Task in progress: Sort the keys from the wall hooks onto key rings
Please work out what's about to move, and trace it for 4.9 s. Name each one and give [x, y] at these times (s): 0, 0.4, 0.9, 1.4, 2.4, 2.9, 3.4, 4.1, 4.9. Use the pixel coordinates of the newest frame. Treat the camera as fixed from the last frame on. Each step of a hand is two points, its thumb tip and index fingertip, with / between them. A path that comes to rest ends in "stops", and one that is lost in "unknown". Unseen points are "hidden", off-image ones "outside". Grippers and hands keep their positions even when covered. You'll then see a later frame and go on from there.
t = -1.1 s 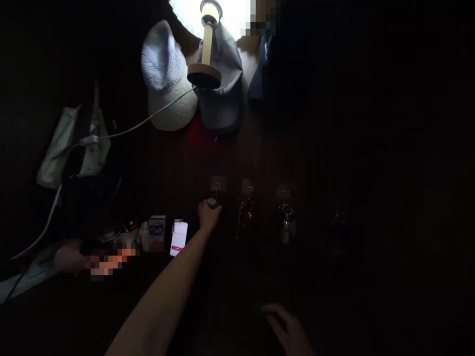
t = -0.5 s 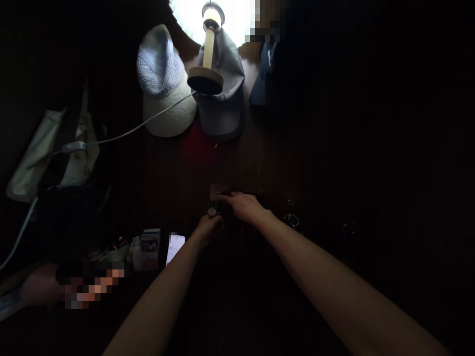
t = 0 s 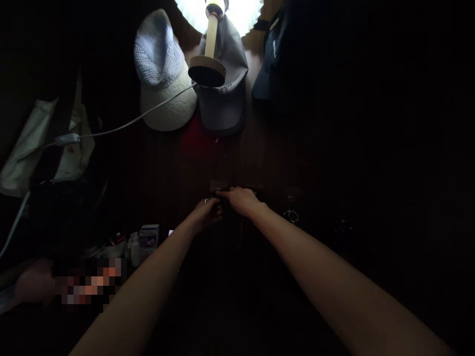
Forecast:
small bunch with round-headed silver key: [209, 205] [214, 208] [209, 201] [191, 270] hidden hidden hidden hidden hidden
key bunch with red-orange cord: [251, 221] [251, 221] [251, 221] [251, 221] [255, 228] [240, 303] hidden hidden hidden
key bunch with silver oval fob: [290, 218] [290, 218] [290, 218] [290, 218] [290, 218] [290, 218] [317, 241] [321, 240] [287, 346]
left hand: [220, 201]/[218, 201] [217, 201]/[217, 203] [214, 194]/[212, 196] [209, 273]/[207, 259] [262, 208]/[261, 212] [255, 296]/[249, 286] unknown
right hand: [229, 197]/[216, 192] [231, 196]/[216, 191] [230, 198]/[216, 193] [256, 195]/[242, 187] [270, 204]/[254, 197] [313, 220]/[292, 206] [312, 246]/[294, 227] [316, 216]/[296, 201] [373, 247]/[358, 221]

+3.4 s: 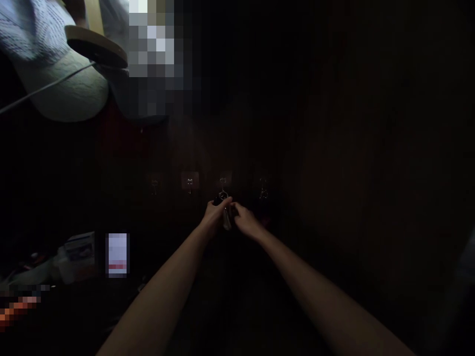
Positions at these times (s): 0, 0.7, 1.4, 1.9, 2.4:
key bunch with silver oval fob: [226, 213] [225, 211] [191, 300] hidden hidden
right hand: [237, 217]/[225, 205] [236, 193]/[223, 182] [275, 208]/[268, 191] [266, 216]/[260, 205] [283, 199]/[272, 187]

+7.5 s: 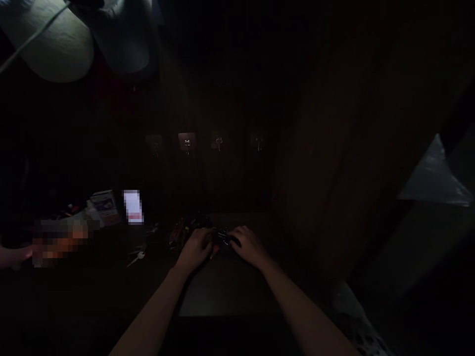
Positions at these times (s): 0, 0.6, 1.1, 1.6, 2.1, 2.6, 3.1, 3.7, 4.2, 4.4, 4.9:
small brass key on a ring: [154, 230] [154, 230] [154, 230] [154, 230] [154, 230] [154, 230] [154, 230] [154, 230] [153, 217] [154, 210] [166, 193]
left hand: [210, 244]/[216, 232] [194, 226]/[196, 228] [200, 230]/[202, 232] [197, 236]/[200, 239] [143, 242]/[147, 234] [162, 245]/[166, 242] [157, 242]/[160, 239] [153, 223]/[154, 225] [153, 214]/[154, 218] [156, 207]/[157, 210] [158, 190]/[160, 190]
right hand: [232, 241]/[226, 236] [241, 226]/[237, 228] [242, 222]/[240, 227] stops

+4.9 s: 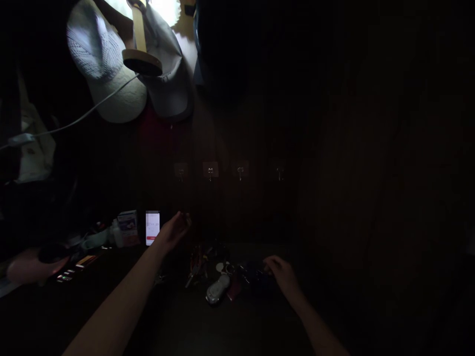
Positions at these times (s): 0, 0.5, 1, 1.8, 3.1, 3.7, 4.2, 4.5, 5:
small brass key on a ring: [188, 219] [200, 223] [196, 216] [202, 253] [196, 257] [198, 252] [186, 224] [183, 213] [179, 184]
left hand: [181, 214]/[183, 215] [198, 225]/[196, 216] [193, 218]/[192, 210] [199, 244]/[194, 260] [195, 265]/[197, 259] [195, 254]/[193, 251] [182, 224]/[182, 219] [181, 208]/[180, 207] [180, 184]/[177, 181]
right hand: [266, 258]/[264, 265] [266, 259]/[264, 265] [265, 259]/[264, 264] [272, 233]/[264, 252] [277, 270]/[271, 269] [277, 271]/[271, 272] stops

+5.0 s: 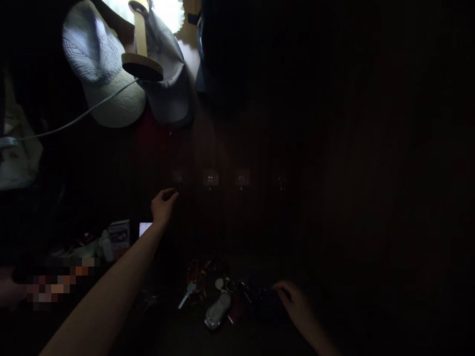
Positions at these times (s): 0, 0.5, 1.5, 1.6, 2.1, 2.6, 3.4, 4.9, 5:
left hand: [178, 193]/[174, 190] [181, 192]/[177, 189] [186, 224]/[181, 218] [186, 232]/[183, 226] [172, 267]/[171, 262] [163, 276]/[167, 267] [171, 271]/[174, 271] [237, 301]/[235, 303] [237, 301]/[236, 302]
right hand: [278, 289]/[272, 292] [278, 289]/[272, 291] [279, 289]/[272, 291] [279, 289]/[272, 291] [278, 290]/[272, 291] [278, 290]/[271, 292] [278, 290]/[271, 292] [251, 321]/[244, 304] [252, 318]/[246, 303]

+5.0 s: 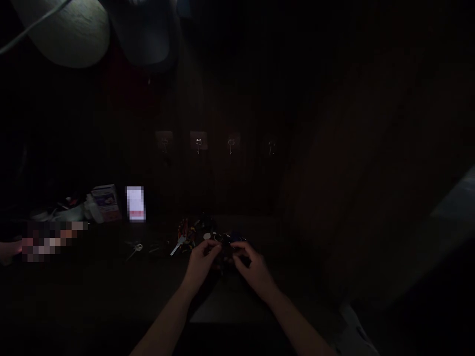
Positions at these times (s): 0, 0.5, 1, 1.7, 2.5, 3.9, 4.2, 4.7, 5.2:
left hand: [222, 245]/[221, 247] [226, 254]/[223, 235] [223, 247]/[223, 236] [226, 254]/[233, 246] [220, 245]/[218, 250] [163, 155]/[162, 151] [165, 156]/[163, 152] [169, 177]/[166, 171] [165, 211]/[163, 205]
right hand: [234, 257]/[230, 247] [236, 249]/[234, 244] [231, 253]/[229, 251] [233, 252]/[233, 256] [236, 249]/[232, 250] [231, 251]/[227, 254] stops

